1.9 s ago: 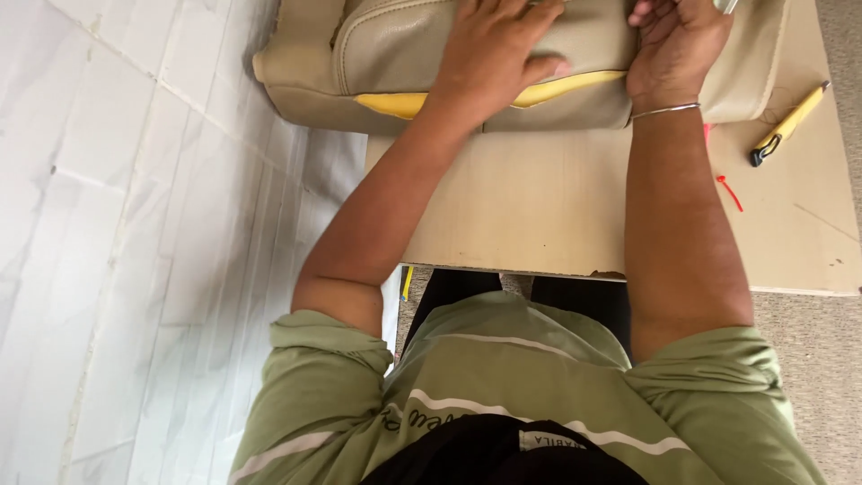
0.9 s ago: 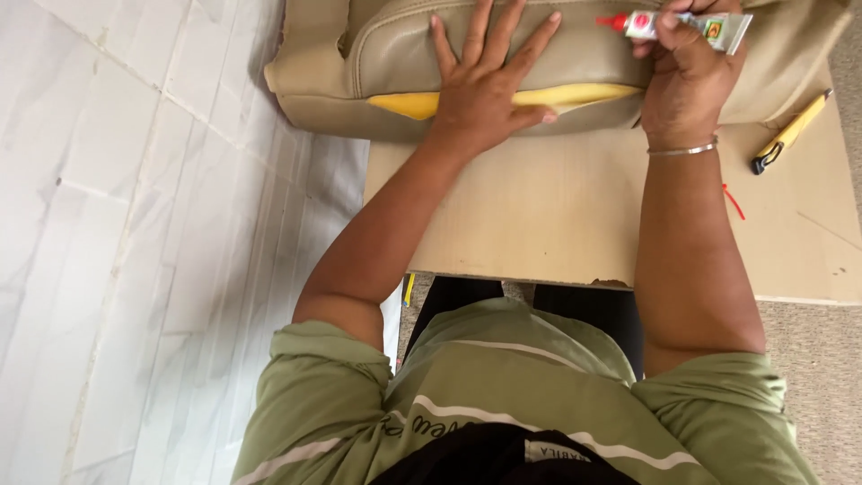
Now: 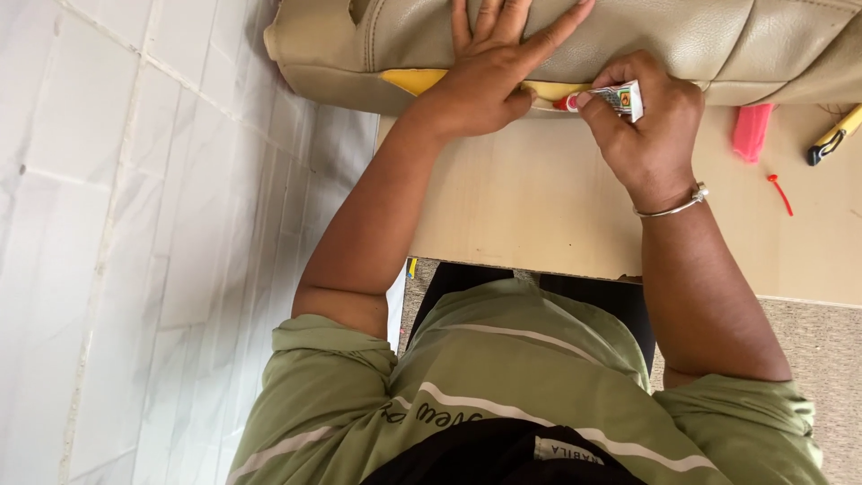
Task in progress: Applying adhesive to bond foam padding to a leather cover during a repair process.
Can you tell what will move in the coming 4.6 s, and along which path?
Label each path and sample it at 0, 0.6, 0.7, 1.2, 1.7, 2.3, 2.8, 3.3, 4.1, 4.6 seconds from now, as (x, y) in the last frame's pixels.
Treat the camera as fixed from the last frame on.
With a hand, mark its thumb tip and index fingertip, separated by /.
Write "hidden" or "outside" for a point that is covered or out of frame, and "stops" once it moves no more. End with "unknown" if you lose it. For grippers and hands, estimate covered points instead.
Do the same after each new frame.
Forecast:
beige leather seat cover with foam padding: (586, 44) (583, 49) (581, 48) (584, 47) (587, 50) (590, 47) (593, 48) (584, 46) (602, 38) (607, 40)
glue tube with red nozzle: (602, 100) (583, 106) (598, 105) (617, 99) (650, 96) (648, 100) (641, 96) (623, 111) (642, 191) (642, 191)
left hand: (520, 86)/(590, 3) (528, 93)/(594, 7) (527, 93)/(594, 7) (530, 102)/(595, 6) (532, 107)/(594, 6) (540, 108)/(595, 4) (521, 106)/(592, 7) (519, 78)/(588, 5) (555, 122)/(582, 58) (574, 127)/(562, 87)
right hand: (583, 94)/(599, 88) (564, 98)/(584, 91) (573, 95)/(594, 92) (605, 94)/(616, 95) (636, 95)/(641, 95) (635, 98)/(637, 92) (621, 93)/(629, 86) (590, 96)/(612, 91) (638, 142)/(683, 142) (634, 100)/(658, 104)

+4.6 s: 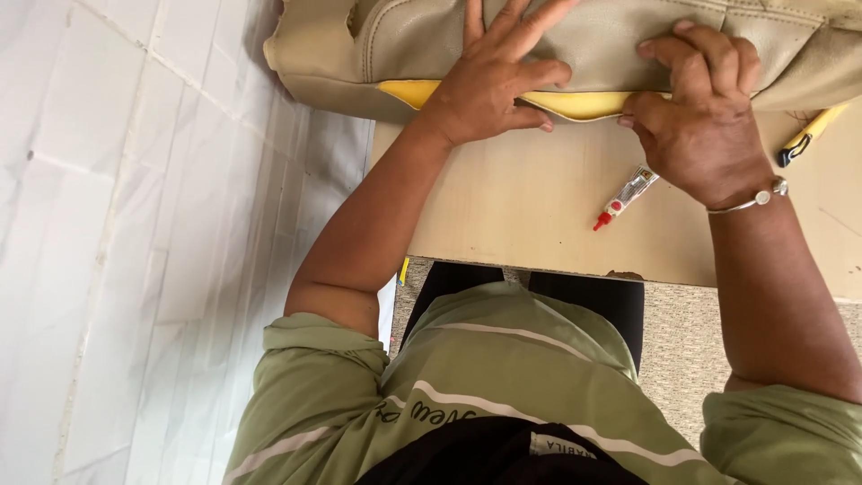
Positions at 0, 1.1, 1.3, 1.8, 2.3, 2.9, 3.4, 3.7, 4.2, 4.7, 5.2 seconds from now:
beige leather seat cover with foam padding: (590, 48) (606, 44) (605, 45) (601, 42) (607, 49) (618, 48) (617, 46) (602, 53) (594, 46) (586, 50) (579, 44)
left hand: (561, 131)/(549, 92) (581, 106)/(597, 63) (596, 100)/(590, 71) (598, 79)/(576, 86) (599, 84)/(578, 89) (610, 81)/(588, 90) (609, 81)/(590, 89) (562, 126)/(566, 78) (576, 83)/(555, 86) (551, 95)/(543, 77) (553, 118)/(541, 79)
right hand: (617, 105)/(638, 109) (630, 66)/(641, 81) (638, 66)/(639, 82) (616, 63)/(617, 72) (619, 90)/(635, 74) (613, 91)/(628, 85) (623, 82)/(643, 91) (624, 92)/(646, 90) (586, 88)/(597, 82) (588, 91)/(599, 84) (570, 78)/(585, 83)

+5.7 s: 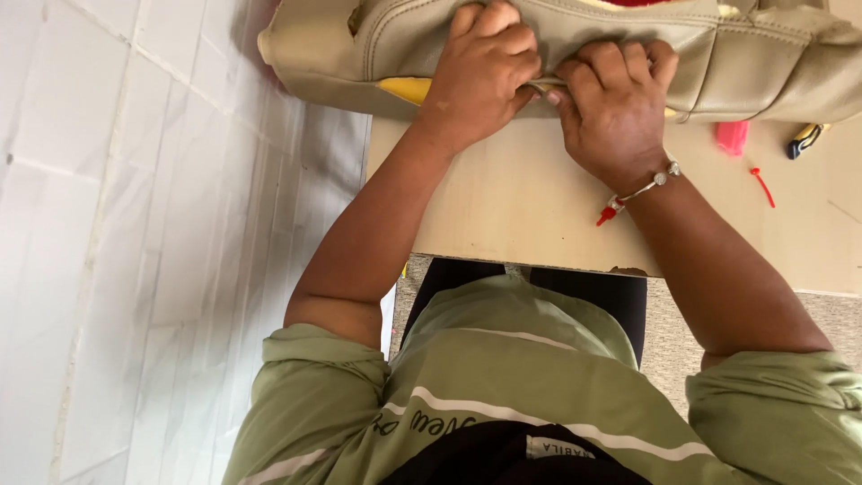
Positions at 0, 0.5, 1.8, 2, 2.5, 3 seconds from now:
beige leather seat cover with foam padding: (571, 40) (577, 36) (595, 48) (591, 46) (600, 44) (602, 48)
left hand: (540, 93)/(521, 76) (546, 89)/(524, 77) (581, 105)/(565, 71) (574, 77)/(553, 87) (598, 111)/(578, 70) (590, 83)/(561, 91)
right hand: (548, 83)/(565, 69) (555, 78)/(569, 79) (598, 73)/(609, 87) (591, 89)/(609, 84) (601, 74)/(630, 92) (607, 86)/(625, 90)

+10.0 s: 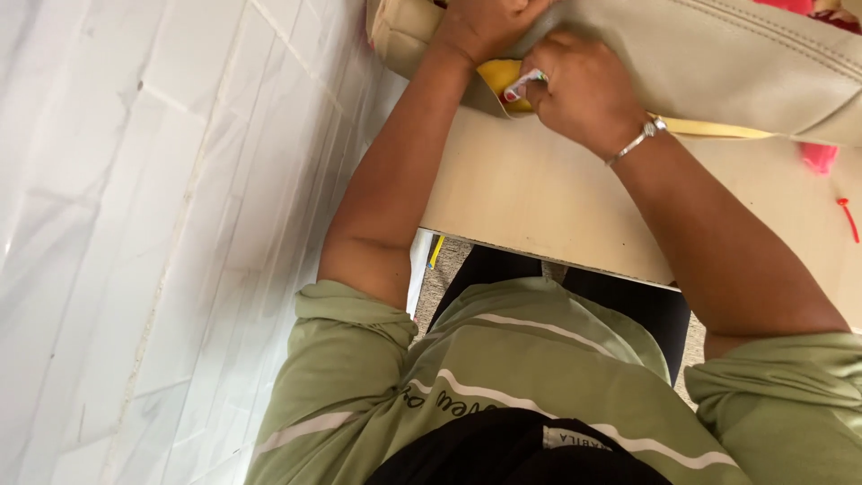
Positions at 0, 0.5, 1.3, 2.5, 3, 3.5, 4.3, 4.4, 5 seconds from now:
beige leather seat cover with foam padding: (646, 57) (662, 49) (690, 33) hidden hidden outside (691, 7) (691, 6) outside
glue tube with red nozzle: (524, 85) (527, 80) (531, 80) hidden (537, 72) (554, 42) (553, 44) (551, 46) (557, 42)
right hand: (525, 83)/(527, 75) (527, 83)/(526, 69) (528, 87)/(526, 77) (535, 91)/(537, 91) (535, 81)/(518, 67) (554, 47)/(558, 36) stops

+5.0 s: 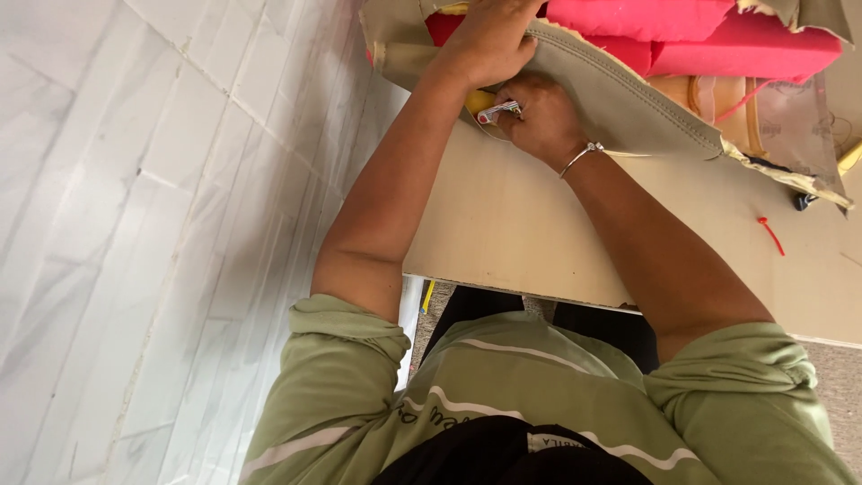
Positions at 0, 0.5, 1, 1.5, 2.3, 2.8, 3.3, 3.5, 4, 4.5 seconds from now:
beige leather seat cover with foam padding: (606, 70) (609, 75) (604, 93) (591, 107) (593, 107) (596, 109) (593, 107) (586, 108) (587, 108) (593, 112)
glue tube with red nozzle: (500, 110) (500, 107) (490, 129) (477, 144) (495, 160) (502, 163) (513, 161) (465, 156) (528, 162) (551, 197)
left hand: (520, 36)/(546, 8) (519, 35)/(516, 38) (508, 66)/(508, 50) (445, 137)/(447, 94) (442, 138)/(442, 120) (443, 137)/(444, 120) (445, 137)/(444, 118) (443, 138)/(444, 121) (447, 136)/(446, 119) (473, 108)/(453, 98)
right hand: (499, 114)/(497, 103) (497, 114)/(495, 102) (489, 132)/(491, 125) (483, 145)/(481, 139) (505, 156)/(517, 147) (510, 162)/(523, 151) (520, 161)/(537, 153) (471, 159)/(478, 150) (546, 159)/(549, 156) (567, 194)/(559, 183)

